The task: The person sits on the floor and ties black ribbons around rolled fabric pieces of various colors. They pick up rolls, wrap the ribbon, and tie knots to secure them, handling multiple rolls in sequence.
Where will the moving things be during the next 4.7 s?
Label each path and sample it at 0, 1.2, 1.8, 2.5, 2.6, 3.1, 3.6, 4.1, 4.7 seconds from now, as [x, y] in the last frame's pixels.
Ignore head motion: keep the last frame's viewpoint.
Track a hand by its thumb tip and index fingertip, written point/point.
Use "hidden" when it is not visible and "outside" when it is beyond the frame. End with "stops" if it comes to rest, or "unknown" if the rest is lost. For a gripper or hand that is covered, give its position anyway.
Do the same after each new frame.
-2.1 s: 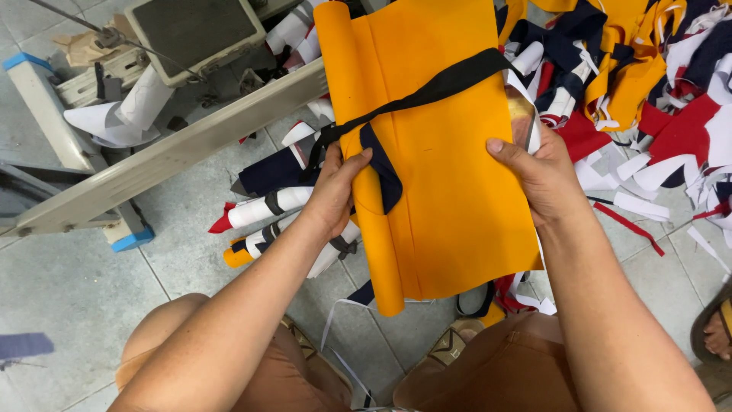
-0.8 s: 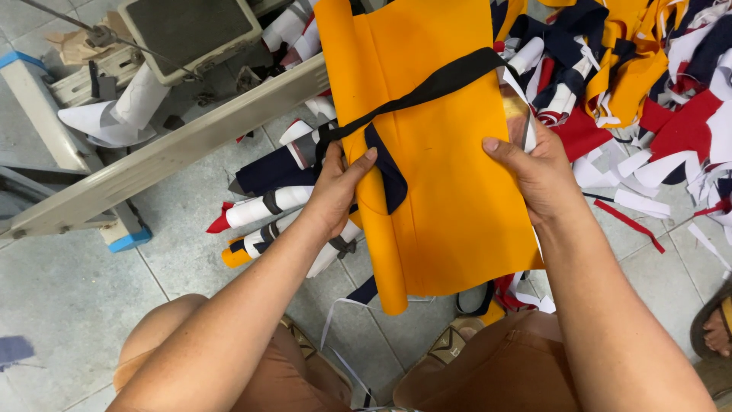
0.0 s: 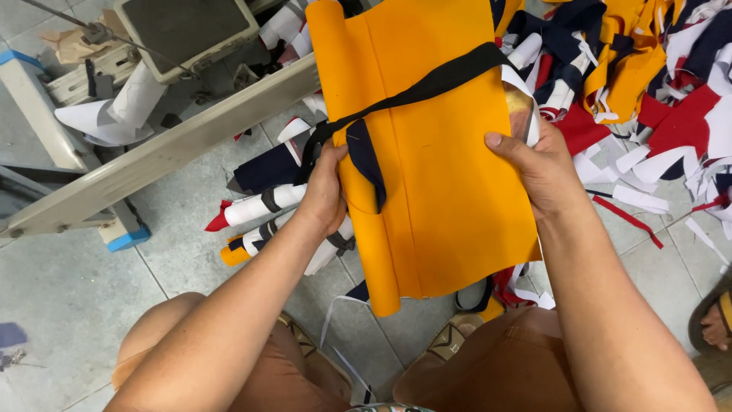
yellow fabric roll: [414, 151] [413, 148] [412, 144] [404, 155] [403, 151] [414, 152] [396, 142] [385, 154] [391, 154]
black ribbon: [403, 97] [402, 86] [401, 66] [386, 56] [386, 89] [406, 69] [375, 81] [370, 93] [374, 94]
printed paper sheet: [520, 112] [541, 98] [562, 84] [494, 108] [486, 117] [513, 102] [478, 111] [454, 125] [444, 127]
left hand: [344, 139]/[352, 132] [348, 143]/[346, 128] [318, 130]/[343, 122] [360, 146]/[355, 134] [354, 138]/[359, 134] [359, 139]/[365, 128] [366, 134]/[354, 124] [376, 138]/[357, 137] [352, 140]/[360, 142]
right hand: [481, 132]/[488, 114] [502, 127]/[512, 114] [524, 127]/[526, 83] [460, 142]/[484, 135] [463, 149]/[478, 143] [467, 125]/[480, 112] [436, 142]/[456, 132] [433, 154]/[438, 144] [434, 162]/[439, 144]

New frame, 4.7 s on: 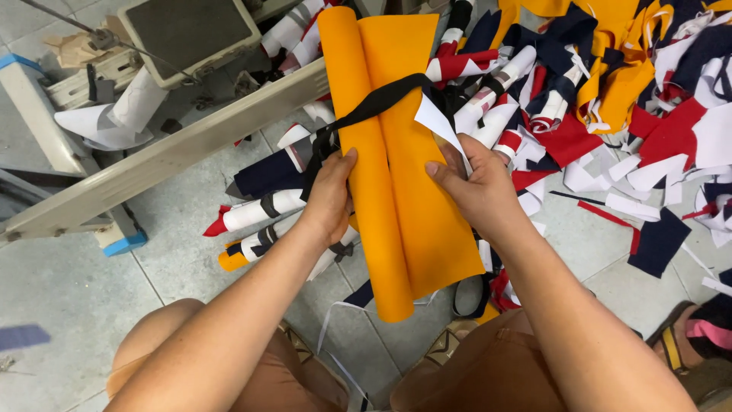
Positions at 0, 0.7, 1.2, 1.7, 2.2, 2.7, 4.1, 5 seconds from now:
black ribbon: [375, 102] [379, 98] [370, 97] [383, 92] [390, 89] [387, 89] [373, 95] [372, 97]
printed paper sheet: [444, 135] [481, 118] [483, 114] [506, 104] [514, 105] [499, 110] [472, 123] [470, 130]
left hand: [353, 146]/[360, 148] [333, 140]/[353, 142] [326, 131]/[356, 134] [331, 143]/[343, 138] [328, 141]/[351, 135] [357, 145]/[352, 135] [370, 150]/[345, 139] [366, 153]/[350, 141]
right hand: [434, 169]/[439, 151] [445, 140]/[457, 136] [451, 140]/[459, 129] [472, 125]/[478, 112] [485, 126]/[489, 112] [469, 134]/[473, 121] [441, 147]/[454, 145] [443, 158]/[450, 151]

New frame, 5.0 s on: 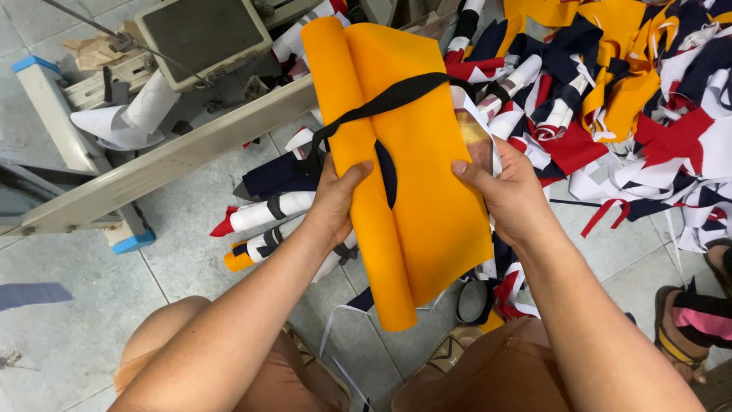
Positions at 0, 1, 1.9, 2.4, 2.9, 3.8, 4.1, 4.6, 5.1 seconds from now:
yellow fabric roll: [393, 172] [390, 171] [374, 178] [342, 194] [362, 184] [406, 181] stops
black ribbon: [380, 102] [377, 101] [369, 110] [357, 114] [369, 100] [383, 93] [385, 93] [383, 92] [379, 101]
printed paper sheet: [476, 135] [472, 130] [419, 168] [393, 193] [438, 150] [484, 129] [488, 130] [491, 127] [463, 138]
left hand: [373, 157]/[357, 145] [371, 156]/[360, 141] [369, 161]/[369, 149] [366, 163]/[371, 151] [359, 173]/[367, 164] [374, 163]/[371, 151] [370, 167]/[369, 157] [370, 166]/[368, 155] [385, 160]/[346, 142]
right hand: [449, 162]/[456, 156] [447, 158]/[446, 155] [424, 165]/[418, 182] [406, 181]/[400, 184] [461, 144]/[455, 152] [459, 144]/[456, 150] [461, 151]/[462, 150] [461, 151]/[464, 148] [444, 172]/[443, 167]

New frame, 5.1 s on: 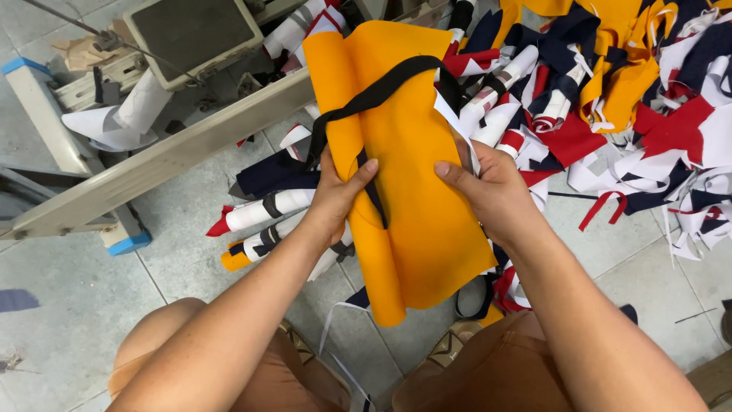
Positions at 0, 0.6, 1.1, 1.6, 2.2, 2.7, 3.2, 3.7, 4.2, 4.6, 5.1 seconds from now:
yellow fabric roll: [396, 174] [403, 170] [405, 177] [402, 175] [397, 183] [401, 182] [410, 174] [384, 165] [370, 200] [367, 192] [372, 186]
black ribbon: [372, 96] [381, 86] [382, 76] [387, 62] [383, 77] [387, 77] [397, 68] [362, 82] [346, 115] [350, 97] [353, 104]
printed paper sheet: [457, 132] [498, 112] [516, 101] [542, 87] [469, 124] [471, 122] [493, 111] [457, 128] [367, 162] [375, 147] [391, 144]
left hand: [379, 156]/[340, 139] [365, 155]/[356, 136] [343, 158]/[353, 153] [325, 160]/[349, 151] [360, 156]/[349, 146] [340, 152]/[361, 146] [366, 154]/[368, 143] [368, 152]/[351, 143] [337, 167]/[363, 159] [370, 169]/[362, 161] [381, 171]/[366, 158]
right hand: [439, 167]/[437, 162] [464, 137]/[468, 135] [479, 130]/[478, 115] [498, 127]/[493, 104] [439, 152]/[439, 145] [438, 148]/[444, 143] [460, 139]/[464, 134] [436, 164]/[445, 167] [384, 195]/[379, 178] [395, 182]/[385, 171] [397, 183]/[396, 172]

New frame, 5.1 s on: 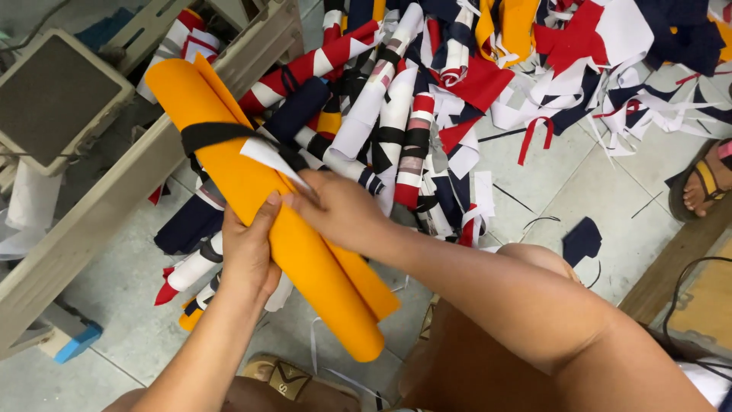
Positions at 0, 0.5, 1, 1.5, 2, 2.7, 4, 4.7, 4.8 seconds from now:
yellow fabric roll: [272, 208] [282, 163] [285, 203] [324, 157] [300, 179] [285, 192] [316, 222] [467, 325] [468, 325]
black ribbon: [215, 134] [229, 91] [226, 136] [249, 59] [242, 129] [238, 143] [374, 276] [466, 332] [474, 337]
printed paper sheet: [272, 160] [313, 157] [302, 173] [269, 194] [259, 182] [289, 197] [312, 221] [478, 326] [471, 324]
left hand: [275, 190]/[260, 180] [292, 186]/[281, 165] [273, 169]/[284, 176] [259, 174]/[270, 166] [271, 181]/[259, 173] [277, 181]/[270, 168] [308, 205]/[315, 179] [459, 351]/[459, 285] [429, 312]/[421, 308]
right hand: [291, 198]/[293, 184] [301, 183]/[299, 177] [293, 217]/[298, 200] [324, 177]/[316, 158] [311, 195]/[323, 157] [318, 189]/[290, 142] outside/[440, 315] [499, 350]/[492, 341] [497, 343]/[506, 346]

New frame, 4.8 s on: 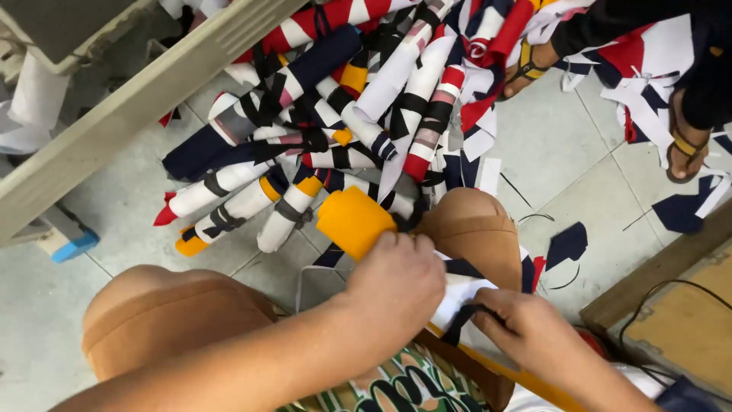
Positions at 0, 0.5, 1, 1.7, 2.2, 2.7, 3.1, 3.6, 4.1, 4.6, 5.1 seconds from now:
yellow fabric roll: [457, 298] [474, 310] [471, 301] [477, 297] [461, 243] [343, 223] [430, 291] [429, 295] [423, 299] [416, 302] [407, 276]
black ribbon: [460, 309] [486, 289] [473, 278] [490, 291] [452, 225] [338, 224] [421, 248] [441, 254] [412, 274] [407, 289] [377, 295]
printed paper sheet: [460, 298] [482, 322] [488, 333] [498, 325] [472, 258] [347, 230] [428, 299] [429, 313] [431, 310] [406, 306] [394, 282]
left hand: [426, 280]/[418, 275] [462, 310]/[452, 306] [470, 292]/[453, 284] [483, 309]/[475, 302] [401, 240]/[395, 237] [336, 240]/[333, 226] [411, 270]/[402, 275] [413, 268]/[420, 276] [411, 288]/[414, 286] [379, 287]/[373, 284] [378, 291]/[376, 277]
right hand: [479, 318]/[486, 322] [565, 282]/[496, 318] [475, 307]/[474, 295] [501, 319]/[511, 319] [507, 234]/[523, 241] [343, 212]/[356, 233] [440, 295]/[432, 274] [444, 293]/[445, 280] [436, 304]/[431, 284] [434, 296]/[436, 286] [516, 143]/[513, 126]

